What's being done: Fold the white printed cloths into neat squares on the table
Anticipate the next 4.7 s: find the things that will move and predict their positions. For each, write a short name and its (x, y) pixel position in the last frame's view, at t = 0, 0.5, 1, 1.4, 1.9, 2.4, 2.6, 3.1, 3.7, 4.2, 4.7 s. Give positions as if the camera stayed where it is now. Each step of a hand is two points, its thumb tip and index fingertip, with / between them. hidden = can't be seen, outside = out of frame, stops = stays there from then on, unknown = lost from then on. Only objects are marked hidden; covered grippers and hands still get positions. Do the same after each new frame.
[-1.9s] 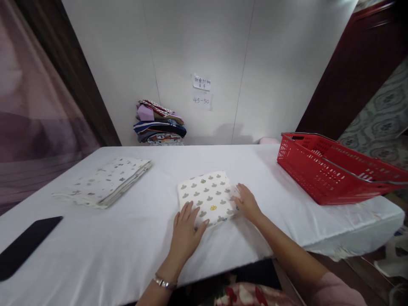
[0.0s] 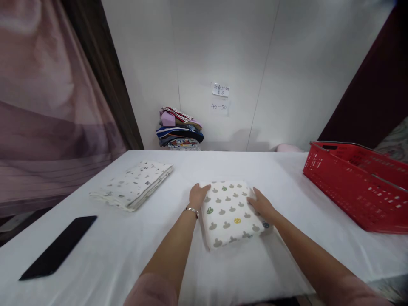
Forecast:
white cloth with grey mushroom print: (232, 212) (215, 208) (233, 199) (234, 199) (234, 200) (233, 201) (233, 201) (227, 199) stops
left hand: (209, 185)/(201, 186) (191, 188)/(188, 192) (206, 200)/(204, 207) (209, 199)/(207, 203) (208, 201)/(207, 202) (209, 199)/(207, 201) (209, 198)/(207, 200) (217, 205)/(211, 217) (217, 207)/(212, 217) stops
right hand: (248, 198)/(251, 188) (245, 204)/(252, 195) (251, 185)/(257, 179) (241, 204)/(243, 197) (233, 186)/(239, 181) (225, 176)/(229, 172) (226, 176)/(229, 174) (213, 177)/(216, 178) (210, 185)/(211, 179) (209, 186)/(210, 180) (234, 189)/(235, 181)

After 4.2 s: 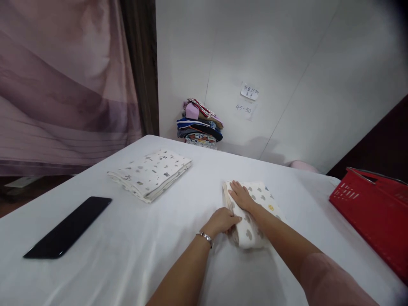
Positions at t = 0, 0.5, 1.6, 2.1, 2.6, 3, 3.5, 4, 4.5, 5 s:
white cloth with grey mushroom print: (254, 212) (251, 213) (256, 214) (255, 214) (254, 213) (253, 212) (251, 211) (252, 212) (254, 210) (267, 217)
left hand: (240, 219)/(234, 229) (238, 219)/(232, 228) (238, 217)/(231, 226) (238, 218)/(231, 227) (238, 218)/(232, 227) (238, 217)/(232, 227) (237, 217)/(232, 227) (238, 217)/(232, 227) (239, 216)/(234, 226) (259, 239)/(254, 246)
right hand: (230, 191)/(230, 184) (256, 200)/(257, 192) (262, 184)/(261, 184) (260, 181)/(258, 182) (261, 182)/(262, 180) (252, 190)/(253, 183) (238, 191)/(239, 184) (244, 196)/(244, 186) (282, 223)/(283, 214) (289, 221)/(284, 211)

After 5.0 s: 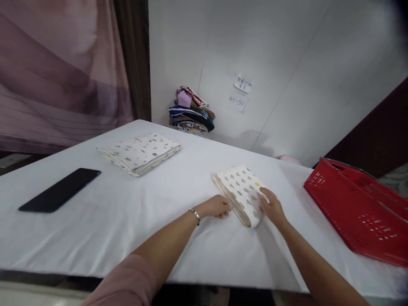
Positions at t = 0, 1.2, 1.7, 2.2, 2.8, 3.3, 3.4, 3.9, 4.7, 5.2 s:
white cloth with grey mushroom print: (242, 193) (249, 193) (250, 193) (250, 193) (251, 194) (252, 195) (252, 195) (251, 193) (246, 192) (246, 194)
left hand: (232, 208)/(228, 214) (228, 207)/(230, 206) (250, 224)/(252, 228) (247, 229)/(247, 220) (247, 223)/(244, 213) (253, 225)/(255, 223) (252, 225)/(254, 224) (252, 223)/(253, 225) (252, 223)/(250, 223) (251, 227)/(250, 227)
right hand: (261, 197)/(259, 190) (248, 224)/(246, 206) (262, 221)/(259, 212) (253, 218)/(251, 213) (255, 218)/(253, 215) (256, 218)/(253, 215) (257, 218)/(253, 215) (259, 217)/(253, 214) (274, 194)/(271, 195) (274, 195)/(271, 195)

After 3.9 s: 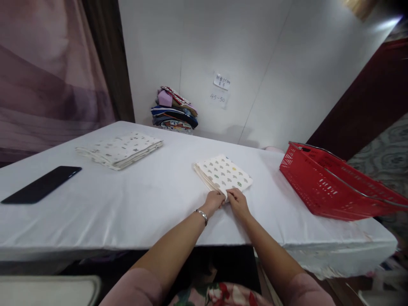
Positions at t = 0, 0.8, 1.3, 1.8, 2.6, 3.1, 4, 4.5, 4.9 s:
left hand: (224, 199)/(224, 200) (224, 199)/(223, 199) (224, 203)/(223, 203) (223, 198)/(222, 201) (217, 186)/(215, 189) (214, 184)/(213, 186) (210, 181)/(209, 183) (206, 177)/(206, 180) unknown
right hand: (230, 194)/(226, 192) (249, 177)/(247, 178) stops

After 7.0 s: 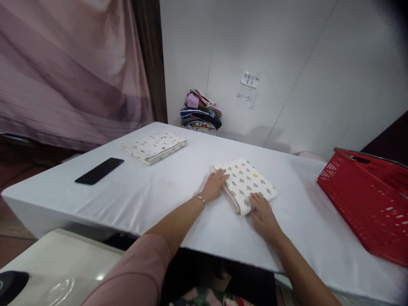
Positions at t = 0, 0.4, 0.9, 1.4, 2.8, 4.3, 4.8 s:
left hand: (218, 186)/(229, 176) (218, 179)/(228, 177) (225, 193)/(229, 187) (225, 190)/(226, 184) (235, 193)/(236, 187) (230, 191)/(234, 186) (227, 189)/(229, 185)
right hand: (254, 212)/(248, 197) (257, 204)/(249, 193) (275, 200)/(276, 192) (264, 205)/(267, 195) (256, 200)/(253, 192) stops

